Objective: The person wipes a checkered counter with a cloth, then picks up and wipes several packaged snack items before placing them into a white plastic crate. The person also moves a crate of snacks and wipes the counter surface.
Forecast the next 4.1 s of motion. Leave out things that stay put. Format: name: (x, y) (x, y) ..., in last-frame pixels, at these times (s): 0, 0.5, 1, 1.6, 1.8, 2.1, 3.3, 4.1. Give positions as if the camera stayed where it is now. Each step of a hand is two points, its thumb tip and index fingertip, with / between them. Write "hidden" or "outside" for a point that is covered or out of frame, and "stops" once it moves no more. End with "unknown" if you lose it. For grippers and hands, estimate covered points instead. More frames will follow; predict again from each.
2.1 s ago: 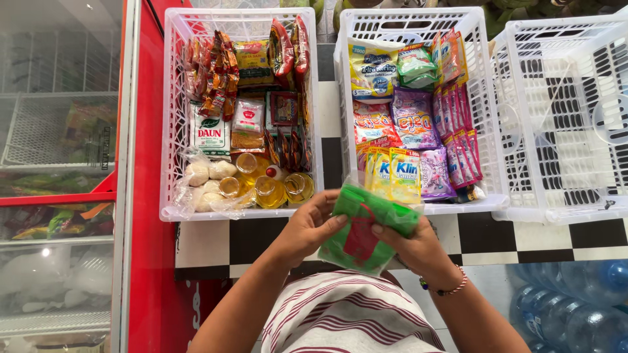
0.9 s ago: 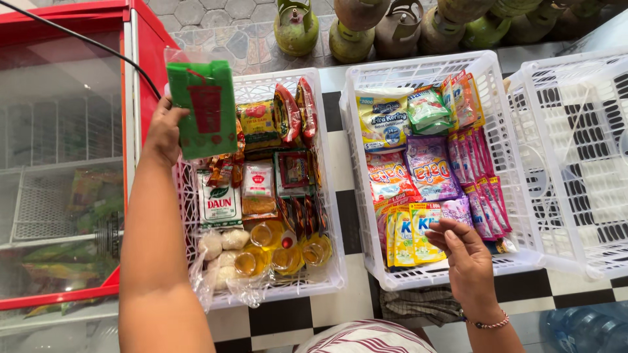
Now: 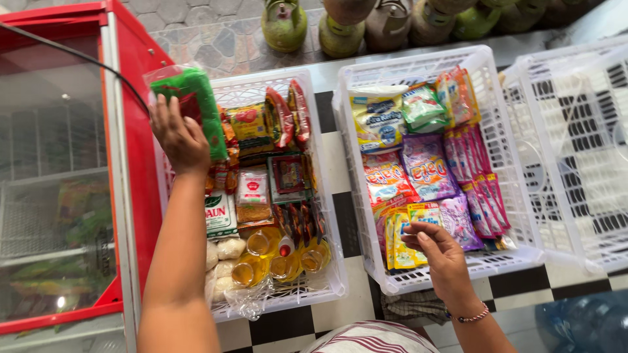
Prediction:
green plastic bag pack: (191, 110) (184, 106) (218, 145) stops
gray striped cloth: (412, 307) (412, 307) (412, 307) (481, 296) (500, 297) (516, 292) (489, 283) (603, 291)
yellow Klin sachet: (425, 227) (425, 227) (425, 227) (425, 227) (425, 227) (425, 227) (394, 222) (465, 234)
left hand: (187, 114)/(170, 92) (227, 127)/(199, 100) (326, 274)/(331, 263) (382, 307)/(400, 306) (401, 310)/(419, 310) (421, 317)/(438, 316) (387, 213)/(369, 196) (458, 234)/(464, 217)
right hand: (423, 236)/(413, 226) (459, 254)/(448, 243) (407, 317)/(405, 292) (437, 287)/(440, 262) (459, 290)/(461, 263) (502, 302)/(500, 278) (463, 290)/(469, 264) (559, 289)/(565, 276)

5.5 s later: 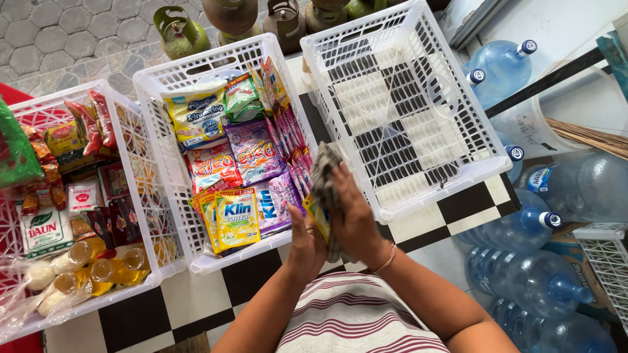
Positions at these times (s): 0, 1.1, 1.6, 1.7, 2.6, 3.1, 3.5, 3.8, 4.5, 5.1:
gray striped cloth: (328, 191) (398, 233) (411, 260) (398, 230) (349, 231) (295, 242) (316, 217) (298, 242) (337, 254) (337, 254)
yellow Klin sachet: (315, 216) (274, 210) (288, 217) (305, 221) (310, 220) (301, 199) (297, 235) (283, 201) (251, 227) (340, 180)
white plastic crate: (402, 110) (399, 116) (409, 132) stops
left hand: (288, 206)/(331, 186) (256, 205)/(265, 191) (267, 209)/(282, 197) (282, 209)/(302, 197) (283, 212)/(301, 191) (275, 215)/(311, 202) (276, 223)/(310, 202) (251, 210)/(299, 201) (215, 223)/(255, 202) (274, 237)/(273, 201)
right hand: (328, 199)/(328, 174) (380, 231)/(390, 207) (392, 253)/(404, 224) (399, 223)/(407, 206) (337, 227)/(329, 206) (297, 276)/(291, 236) (309, 219)/(315, 186) (291, 268)/(277, 249) (290, 272)/(289, 245) (353, 196)/(347, 184)

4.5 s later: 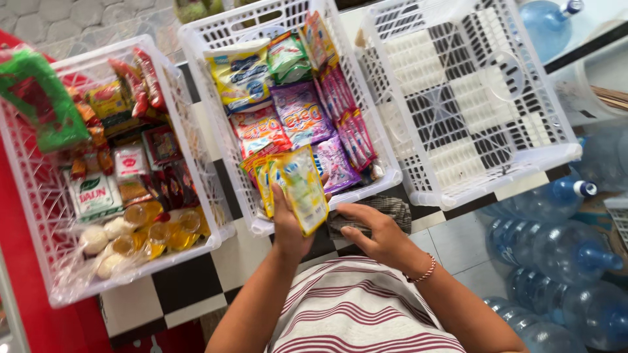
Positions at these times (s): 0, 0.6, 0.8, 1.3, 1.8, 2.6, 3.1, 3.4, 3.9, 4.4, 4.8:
yellow Klin sachet: (303, 189) (392, 141) (440, 71) (388, 68) (380, 72) (384, 68) (390, 66) stops
yellow Klin sachet: (275, 182) (275, 182) (275, 182) (275, 182) (275, 182) (275, 182) (275, 182) (275, 182) (294, 188) (300, 210) (276, 189)
left hand: (271, 184)/(306, 164) (337, 196)/(330, 161) (368, 193)/(355, 161) (378, 194)/(365, 167) (377, 195)/(363, 168) (379, 193)/(366, 167) (364, 198)/(360, 173) (345, 226)/(338, 203) (279, 219)/(251, 197) (297, 205)/(302, 195) (256, 192)/(268, 176)
right hand: (346, 233)/(341, 208) (407, 157)/(400, 145) (448, 86)/(444, 76) (389, 68)/(385, 62) (380, 76)/(390, 49) (385, 69)/(407, 33) (394, 107)/(396, 83) (307, 167)/(299, 146) (305, 176)/(305, 164) (324, 206)/(323, 193) (356, 234)/(352, 206)

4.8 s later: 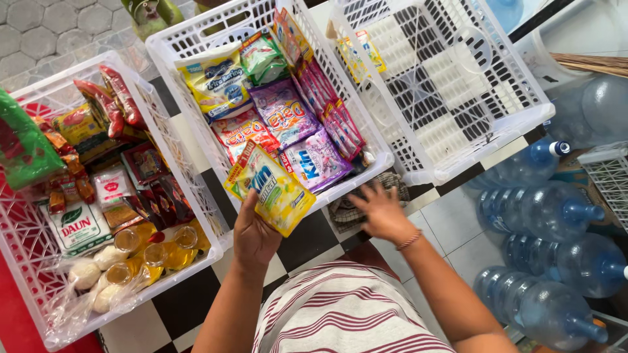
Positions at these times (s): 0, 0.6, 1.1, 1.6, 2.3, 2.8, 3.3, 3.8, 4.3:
gray striped cloth: (365, 199) (394, 208) (327, 170) (327, 165) (324, 200) (321, 199) (321, 206) (320, 205) (329, 196)
yellow Klin sachet: (272, 188) (294, 194) (320, 214) (315, 211) (326, 165) (325, 164) (300, 172) (292, 179) (293, 189)
left hand: (251, 195)/(261, 177) (258, 190)/(291, 168) (278, 213)/(313, 179) (266, 212)/(307, 176) (268, 210)/(310, 176) (266, 210)/(312, 176) (279, 191)/(288, 156) (266, 191)/(277, 159) (261, 190)/(274, 155)
right hand: (356, 224)/(348, 197) (392, 208)/(389, 188) (328, 199)/(328, 165) (325, 198)/(329, 163) (309, 230)/(302, 203) (309, 233)/(302, 203) (317, 236)/(306, 212) (326, 228)/(311, 212) (333, 221)/(321, 201)

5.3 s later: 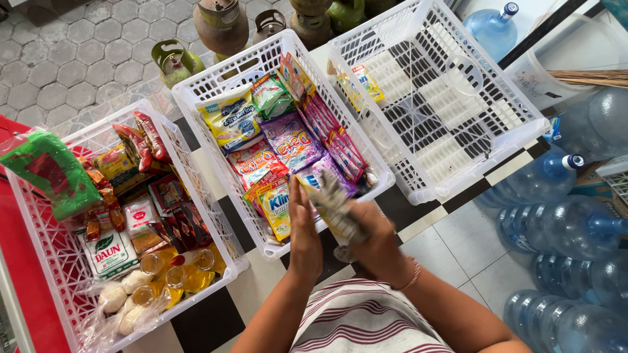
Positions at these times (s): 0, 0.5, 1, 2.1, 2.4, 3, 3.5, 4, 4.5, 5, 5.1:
gray striped cloth: (339, 211) (326, 211) (322, 217) (326, 206) (318, 235) (327, 224) (325, 220) (364, 235) (374, 234) stops
yellow Klin sachet: (316, 204) (300, 206) hidden (298, 214) (285, 198) (293, 206) (300, 184) (275, 210) (299, 211) (356, 178) (370, 163)
left hand: (297, 210)/(300, 185) (295, 221)/(316, 195) (302, 224)/(317, 199) (276, 213)/(300, 183) (260, 207)/(292, 177) (267, 208)/(297, 178) (281, 213)/(312, 190) (240, 208)/(272, 181) (273, 209)/(290, 179) (331, 186)/(326, 163) (336, 184)/(330, 159)
right hand: (344, 228)/(344, 208) (326, 238)/(319, 209) (317, 241)/(305, 219) (333, 234)/(325, 208) (323, 258)/(313, 237) (334, 248)/(323, 225) (318, 251)/(306, 226) (345, 246)/(329, 237) (345, 234)/(335, 208) (381, 176)/(365, 172) (394, 155)/(379, 150)

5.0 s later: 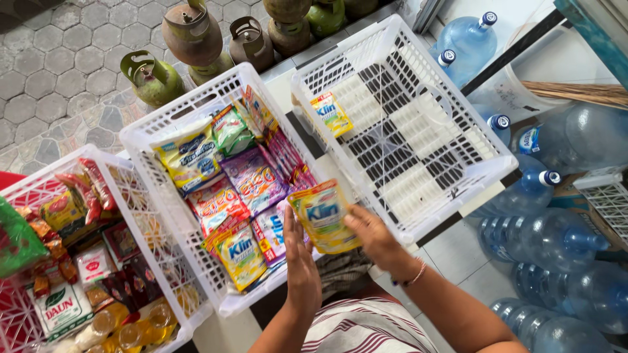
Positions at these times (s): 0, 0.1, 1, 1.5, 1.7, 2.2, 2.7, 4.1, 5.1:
gray striped cloth: (341, 269) (341, 269) (341, 269) (341, 269) (341, 269) (341, 269) (341, 269) (337, 260) (289, 270)
yellow Klin sachet: (324, 217) (338, 200) (323, 124) (323, 125) (326, 122) (331, 114) stops
yellow Klin sachet: (240, 255) (240, 255) (240, 255) (240, 255) (240, 255) (240, 255) (243, 254) (223, 264) (246, 272)
left hand: (289, 240)/(288, 208) (294, 240)/(292, 205) (339, 235)/(329, 212) (341, 234)/(331, 212) (343, 231)/(334, 209) (350, 251)/(353, 237) (286, 302)/(282, 290) (203, 272)/(210, 255) (231, 281)/(279, 250)
right hand: (347, 218)/(332, 212) (362, 194)/(347, 187) (330, 108)/(327, 109) (329, 113)/(332, 99) (330, 109)/(333, 95) (308, 152)/(302, 136) (242, 236)/(228, 228) (322, 299)/(310, 288) (276, 310)/(266, 284)

